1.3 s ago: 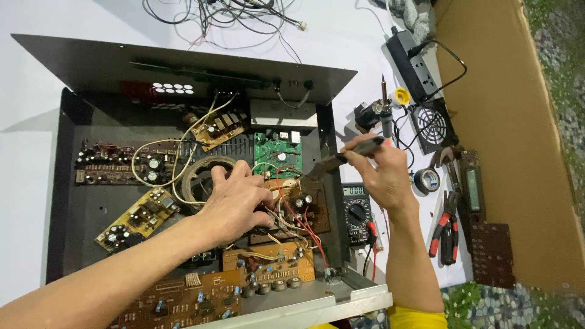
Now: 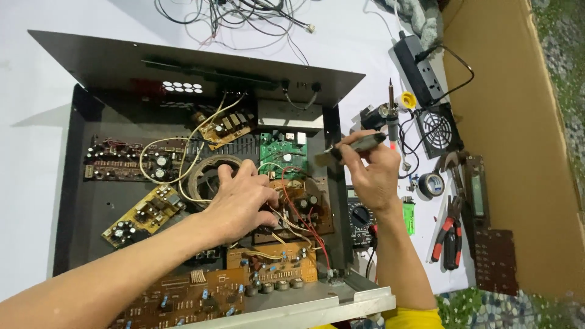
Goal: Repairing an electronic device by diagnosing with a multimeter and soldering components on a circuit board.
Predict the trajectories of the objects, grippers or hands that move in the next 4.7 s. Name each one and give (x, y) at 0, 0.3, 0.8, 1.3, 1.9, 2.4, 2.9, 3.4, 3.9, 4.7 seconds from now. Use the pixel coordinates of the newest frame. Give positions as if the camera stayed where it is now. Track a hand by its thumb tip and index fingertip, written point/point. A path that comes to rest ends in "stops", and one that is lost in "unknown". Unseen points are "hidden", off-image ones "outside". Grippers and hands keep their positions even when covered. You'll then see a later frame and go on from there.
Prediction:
dark-handled paintbrush: (350, 149) (335, 147) (320, 142) (340, 154) (352, 160) (490, 195) (445, 240) (436, 236) (426, 232) (426, 232)
right hand: (345, 146)/(342, 145) (329, 144)/(327, 142) (318, 143)/(314, 139) (340, 148)/(336, 147) (351, 154)/(348, 155) (472, 181)/(469, 180) (428, 217)/(434, 207) (391, 201)/(393, 197) (388, 169)/(380, 167) (398, 135)/(391, 137)

